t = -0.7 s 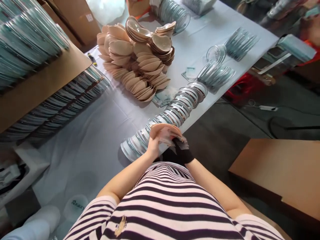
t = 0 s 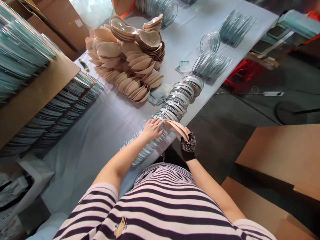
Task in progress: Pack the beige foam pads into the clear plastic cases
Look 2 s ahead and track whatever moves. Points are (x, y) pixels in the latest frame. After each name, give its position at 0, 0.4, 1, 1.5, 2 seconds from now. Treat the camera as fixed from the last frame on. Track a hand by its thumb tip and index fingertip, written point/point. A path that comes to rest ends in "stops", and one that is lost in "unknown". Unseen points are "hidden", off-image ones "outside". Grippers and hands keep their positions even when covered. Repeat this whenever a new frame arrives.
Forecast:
beige foam pad pair: (178, 129) (173, 130) (165, 126) stops
left hand: (163, 130)/(164, 123) (164, 131)/(161, 128) (164, 131)/(162, 112) (164, 132)/(162, 114) (164, 132)/(162, 119)
right hand: (182, 135)/(184, 128) (178, 138)/(179, 130) (168, 129)/(169, 125) (170, 130)/(170, 127) (169, 129)/(168, 129)

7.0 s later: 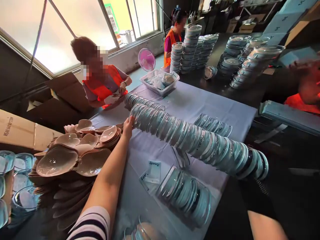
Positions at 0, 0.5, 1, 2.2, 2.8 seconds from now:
long row of clear plastic cases: (195, 141) (179, 141) (167, 140) stops
short row of clear plastic cases: (186, 195) (186, 195) (186, 195) (187, 209) (187, 205)
small bunch of clear plastic cases: (181, 157) (181, 157) (181, 157) (157, 192) (158, 188)

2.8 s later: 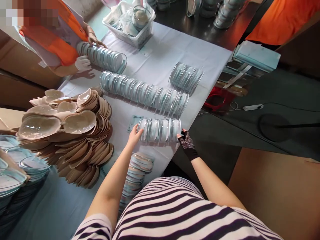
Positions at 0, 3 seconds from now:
short row of clear plastic cases: (162, 130) (148, 56)
left hand: (142, 129)/(138, 124) (152, 139)/(152, 134)

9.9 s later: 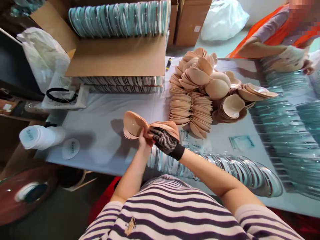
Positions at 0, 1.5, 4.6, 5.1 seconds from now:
stack of beige foam pads: (149, 129) (146, 124) (149, 110) (149, 110)
stack of beige foam pads: hidden hidden (176, 107) (141, 118)
left hand: (144, 127)/(150, 127) (142, 130)/(133, 117) (171, 108)/(180, 107) (139, 123)/(141, 116)
right hand: (153, 138)/(150, 134) (164, 129)/(162, 118) unknown

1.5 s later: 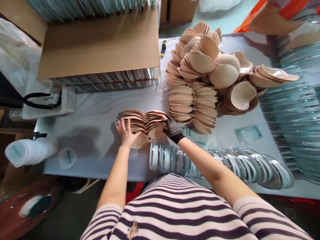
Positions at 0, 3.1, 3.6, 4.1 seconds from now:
stack of beige foam pads: (144, 125) (145, 114) stops
stack of beige foam pads: hidden (180, 113) (133, 132) (147, 133)
left hand: (141, 133)/(129, 120) (172, 110)/(181, 107) (135, 131)/(137, 121) unknown

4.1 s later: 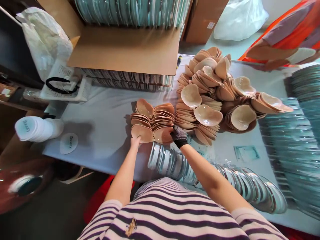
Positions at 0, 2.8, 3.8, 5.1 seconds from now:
stack of beige foam pads: (152, 132) (154, 125) stops
stack of beige foam pads: (201, 107) (197, 89) (148, 132) (152, 134)
right hand: (172, 132)/(170, 126) (196, 80)/(200, 79) unknown

